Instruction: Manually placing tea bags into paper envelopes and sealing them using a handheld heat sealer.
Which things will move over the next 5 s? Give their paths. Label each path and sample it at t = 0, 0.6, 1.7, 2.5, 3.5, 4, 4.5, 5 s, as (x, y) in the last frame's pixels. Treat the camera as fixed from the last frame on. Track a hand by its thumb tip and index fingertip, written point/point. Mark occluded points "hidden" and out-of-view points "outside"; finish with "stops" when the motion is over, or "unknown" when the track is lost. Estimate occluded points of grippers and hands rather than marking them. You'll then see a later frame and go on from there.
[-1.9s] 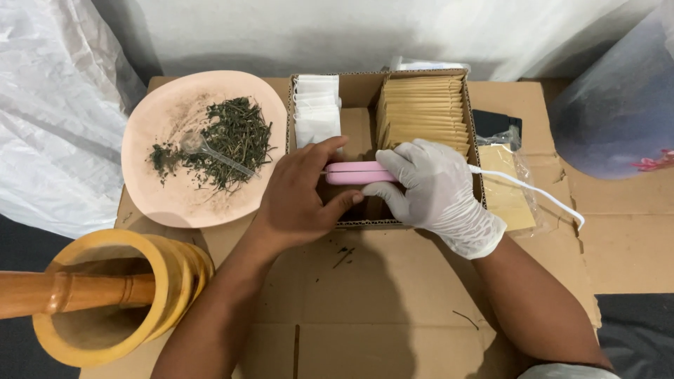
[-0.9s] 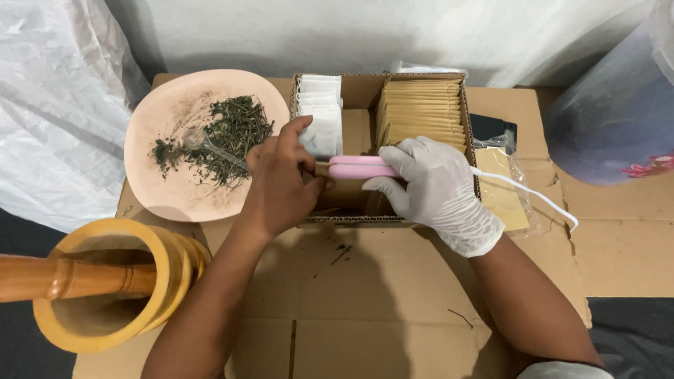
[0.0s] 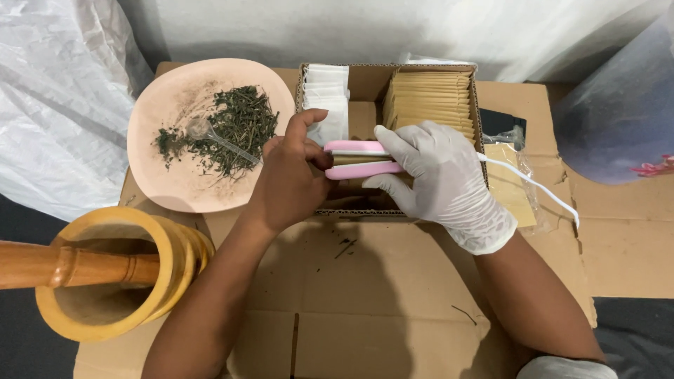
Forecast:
left hand: (329, 177)/(326, 120) (342, 176)/(331, 126) (369, 155)/(347, 152) (384, 138)/(352, 159) (374, 133)/(349, 163) (372, 133)/(347, 164) stops
right hand: (367, 181)/(376, 131) (367, 181)/(374, 139) (361, 178)/(377, 158) (370, 178)/(392, 174) (365, 179)/(371, 164) (365, 177)/(372, 163) (363, 177)/(369, 161) (363, 178)/(366, 153)

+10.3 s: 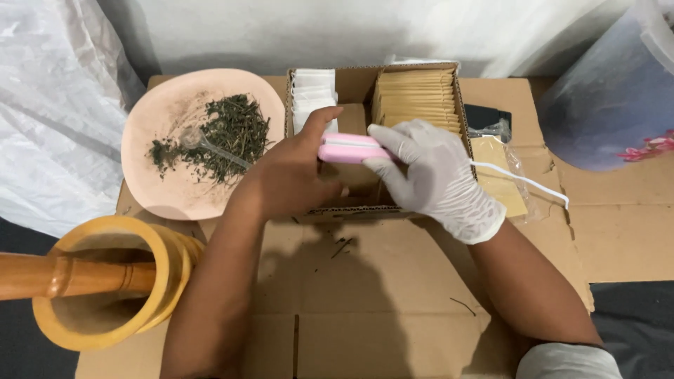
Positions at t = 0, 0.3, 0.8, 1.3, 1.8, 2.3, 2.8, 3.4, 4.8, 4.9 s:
pink handheld heat sealer: (363, 149) (380, 140) (385, 259) (362, 273) (394, 263) stops
brown paper envelope: (353, 179) (349, 170) (351, 166) (351, 156) (389, 138) (424, 180) (416, 188) (405, 188) stops
left hand: (337, 187)/(340, 117) (330, 169)/(334, 119) (330, 169)/(342, 134) (331, 162)/(344, 137) (373, 157)/(370, 127) (386, 172)/(394, 142) (388, 183)/(394, 178) (386, 180)/(387, 176) (390, 183)/(381, 155) (390, 183)/(381, 155)
right hand: (370, 160)/(368, 130) (384, 161)/(387, 115) (395, 259)/(402, 257) (349, 291)/(382, 262) (419, 150)/(414, 126) (457, 169)/(438, 170) (432, 188)/(431, 176) (426, 199)/(429, 169) (408, 167)/(411, 153) (409, 163)/(406, 151)

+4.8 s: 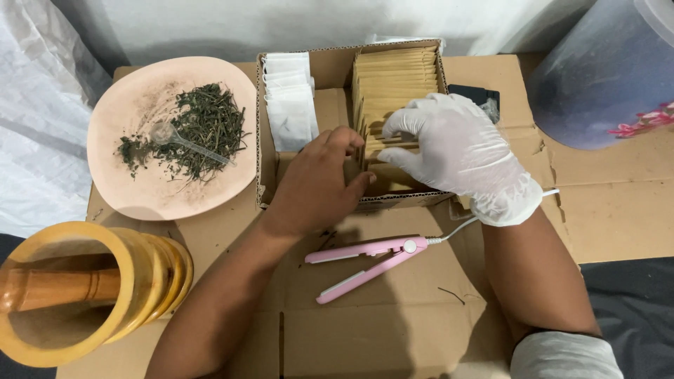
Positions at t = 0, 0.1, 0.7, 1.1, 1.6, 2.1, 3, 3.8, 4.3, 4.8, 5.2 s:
left hand: (370, 174)/(360, 144) (370, 174)/(359, 144) (371, 173)/(361, 145) (356, 163)/(349, 139) (359, 173)/(371, 154) (356, 173)/(366, 152) (359, 176)/(366, 155) (329, 158)/(334, 141) (331, 164)/(332, 146) (332, 161)/(333, 137) (335, 159)/(336, 137)
right hand: (388, 155)/(391, 140) (389, 151)/(386, 138) (386, 152)/(383, 138) (383, 150)/(381, 139) (386, 159)/(380, 151) (384, 157)/(382, 156) (386, 150)/(382, 141) (373, 158)/(371, 148) (370, 158)/(368, 146) (370, 157)/(366, 146) (377, 153)/(362, 142)

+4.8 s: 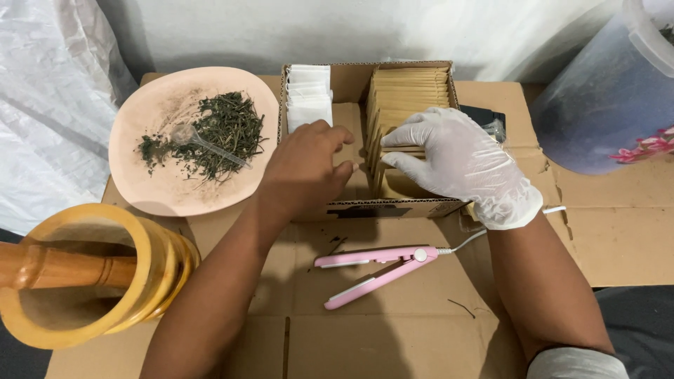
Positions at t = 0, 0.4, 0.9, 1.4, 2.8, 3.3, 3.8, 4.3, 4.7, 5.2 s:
white tea bag: (310, 116) (310, 116) (310, 116) (310, 116) (306, 123) (310, 121) (311, 109) (316, 115) (318, 117) (326, 102)
left hand: (349, 164)/(350, 143) (353, 162)/(354, 141) (322, 140)/(315, 120) (314, 147)/(308, 137) (301, 123)/(293, 127) (295, 119)/(292, 129) (297, 118)/(294, 130) (298, 117)/(296, 128) (312, 134)/(308, 136) (324, 140)/(308, 116)
right hand: (387, 161)/(382, 151) (393, 157)/(379, 147) (383, 170)/(368, 152) (354, 173)/(341, 144) (326, 126)/(329, 115) (322, 134)/(336, 130) (327, 135)/(334, 128) (324, 140)/(335, 135) (324, 143)/(332, 139) (345, 125)/(338, 119)

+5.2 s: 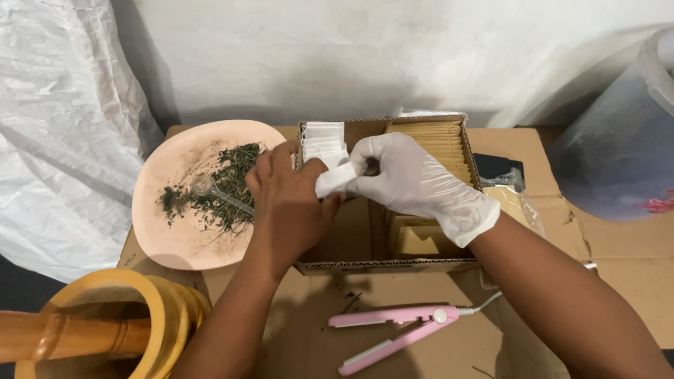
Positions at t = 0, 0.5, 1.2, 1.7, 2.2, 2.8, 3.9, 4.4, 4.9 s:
pink handheld heat sealer: (406, 325) (406, 325) (406, 325) (381, 335) (426, 255) (404, 226) (396, 230) (399, 231) (402, 231)
white tea bag: (336, 180) (364, 193) (387, 232) (385, 233) (383, 230) (383, 229) (378, 227) (364, 245) hidden
left hand: (335, 198)/(319, 176) (365, 218)/(351, 166) (372, 251)/(352, 256) (371, 249)/(354, 255) (358, 246)/(353, 244) (355, 241)/(346, 251) (355, 242)/(344, 248) (358, 256)/(363, 206) (386, 280)/(381, 270)
right hand: (355, 187)/(348, 182) (380, 209)/(376, 165) (408, 235)/(409, 203) (404, 377)/(401, 319) (419, 277)/(426, 228) (388, 245)/(406, 197) (385, 249)/(405, 207) stops

